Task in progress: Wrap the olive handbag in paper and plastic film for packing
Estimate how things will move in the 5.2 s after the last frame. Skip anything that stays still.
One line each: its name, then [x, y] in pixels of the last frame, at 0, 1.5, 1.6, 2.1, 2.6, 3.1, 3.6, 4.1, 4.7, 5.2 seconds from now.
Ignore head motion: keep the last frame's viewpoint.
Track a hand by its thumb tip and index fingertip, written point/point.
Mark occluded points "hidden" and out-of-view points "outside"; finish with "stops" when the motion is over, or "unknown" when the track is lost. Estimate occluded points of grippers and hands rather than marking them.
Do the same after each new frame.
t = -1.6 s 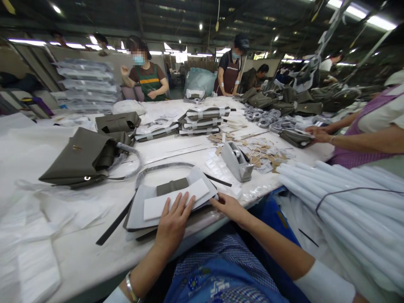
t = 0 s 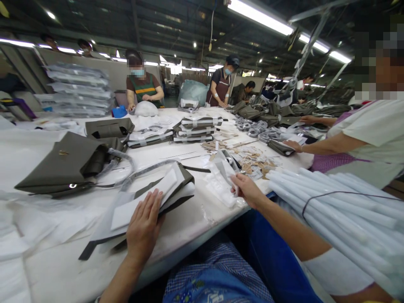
olive handbag with white paper padding: [144, 204] [152, 201] [156, 202] [155, 210] [155, 212] [155, 214] stops
clear plastic film strip: [225, 173] [199, 216] [198, 217] [185, 180] [174, 181] [183, 190] [189, 210] [192, 208] stops
left hand: [160, 211]/[161, 194] [160, 213]/[169, 195] [163, 214]/[173, 199] [169, 223]/[178, 207] unknown
right hand: [229, 177]/[227, 181] [196, 179]/[193, 176] [202, 173]/[198, 171] [183, 171]/[180, 170] [163, 183]/[167, 181] [183, 199]/[178, 197] [196, 212]/[183, 214] [210, 236]/[202, 224] [203, 219]/[202, 224] [203, 218]/[202, 224]

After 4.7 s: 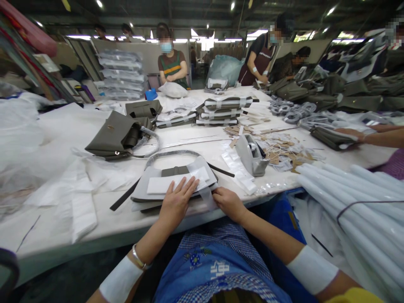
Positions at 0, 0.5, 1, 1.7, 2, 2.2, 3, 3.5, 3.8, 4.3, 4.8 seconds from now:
clear plastic film strip: [205, 187] [206, 186] [201, 182] [201, 182] [202, 182] [200, 180] [200, 180] [199, 175] [198, 176] [197, 172] [202, 181]
left hand: [183, 199]/[199, 181] [182, 199]/[198, 181] [181, 196]/[196, 180] [187, 193]/[196, 182] [189, 194]/[198, 183] [187, 194]/[197, 183] [182, 195]/[197, 182] [183, 195]/[196, 181] [188, 199]/[197, 181] [195, 190]/[199, 180] [196, 192]/[200, 182]
right hand: [214, 198]/[213, 202] [215, 197]/[213, 202] [216, 212]/[214, 215] [187, 170]/[186, 169] [191, 169]/[192, 173] [202, 182]/[195, 173] [210, 201]/[202, 202] [200, 190]/[193, 178] [206, 188]/[196, 179] [209, 189]/[198, 180] [188, 170]/[190, 169]

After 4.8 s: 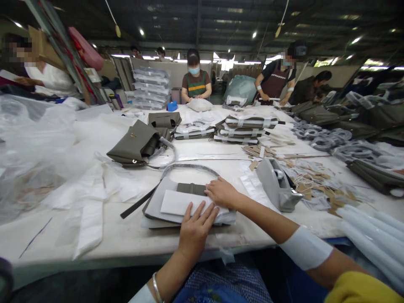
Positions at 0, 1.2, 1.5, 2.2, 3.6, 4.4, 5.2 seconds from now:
clear plastic film strip: [219, 207] [220, 208] [219, 220] [218, 209] [220, 205] stops
left hand: [213, 220]/[218, 209] [210, 219]/[218, 208] [211, 219]/[218, 207] [211, 219]/[215, 214] [205, 219]/[215, 208] stops
right hand: [204, 191]/[205, 188] [232, 257]/[216, 251] [233, 276]/[215, 264] [217, 201]/[211, 202] [278, 175]/[281, 183] [303, 207]/[303, 211] [253, 215]/[253, 212]

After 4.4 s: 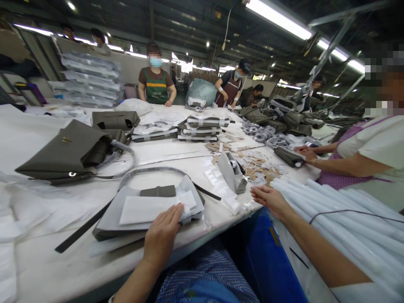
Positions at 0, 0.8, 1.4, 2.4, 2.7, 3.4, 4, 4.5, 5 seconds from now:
olive handbag with white paper padding: [153, 210] [154, 207] [151, 209] [153, 208] [155, 208] [155, 209] [153, 210] [153, 209] [166, 202]
clear plastic film strip: [187, 203] [187, 202] [185, 205] [185, 203] [186, 202] [186, 203] [185, 207] [186, 200] [193, 187]
left hand: [173, 219]/[182, 206] [173, 220]/[182, 207] [174, 217]/[181, 207] [175, 218]/[182, 207] [175, 219]/[182, 207] [174, 221]/[182, 207] [178, 218]/[182, 208] [177, 220]/[183, 210] [155, 229]/[166, 208]
right hand: [250, 187]/[250, 190] [214, 203]/[214, 200] [182, 199]/[183, 199] [175, 201]/[177, 193] [174, 198]/[177, 191] [173, 192]/[166, 181] [171, 197]/[177, 195] [184, 221]/[178, 201] [206, 202]/[192, 193]

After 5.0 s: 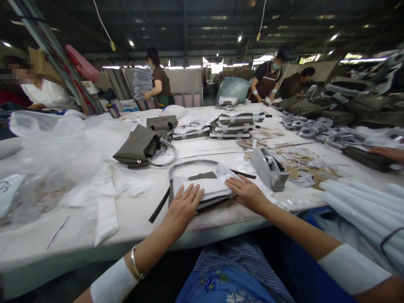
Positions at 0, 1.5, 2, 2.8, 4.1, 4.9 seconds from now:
olive handbag with white paper padding: [202, 187] [198, 182] [197, 180] [190, 174] [204, 188] [199, 194]
clear plastic film strip: [225, 177] [221, 170] [219, 167] [210, 159] [229, 180] [223, 175]
clear plastic film strip: hidden [257, 185] [267, 179] [234, 230] [195, 194] [181, 175]
left hand: [194, 206]/[203, 190] [191, 202]/[194, 189] [190, 201]/[192, 188] [186, 196]/[182, 183] [195, 208]/[202, 198] [193, 213]/[201, 203]
right hand: [238, 193]/[225, 183] [271, 192]/[271, 195] [276, 162]/[278, 163] [220, 197]/[224, 181] [202, 193]/[198, 194] [175, 165]/[180, 167]

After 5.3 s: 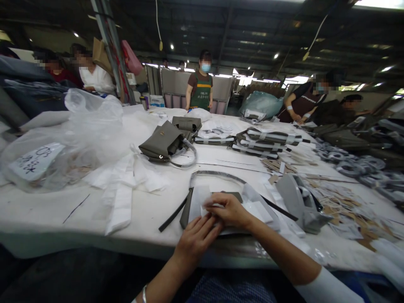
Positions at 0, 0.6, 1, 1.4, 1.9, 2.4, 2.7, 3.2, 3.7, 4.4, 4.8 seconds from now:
clear plastic film strip: [206, 204] [212, 223] [211, 223] [209, 221] [212, 218] [211, 214] [213, 218] [211, 220] [210, 220] [209, 216] [208, 227]
left hand: [212, 233]/[223, 224] [205, 229]/[210, 216] [207, 234]/[216, 221] [208, 234]/[219, 222] [209, 232]/[218, 222] [212, 233]/[219, 221] [211, 232]/[218, 221] [203, 229]/[217, 218] [211, 236]/[219, 220] [207, 232]/[219, 220] [208, 232]/[218, 220]
right hand: [208, 208]/[204, 207] [221, 238]/[208, 236] [216, 200]/[212, 195] [203, 198]/[206, 203] [223, 231]/[216, 218] [226, 234]/[218, 229] [227, 234]/[216, 227] [219, 243]/[213, 244] [219, 243]/[213, 241] [217, 262]/[205, 253] [212, 259]/[203, 257]

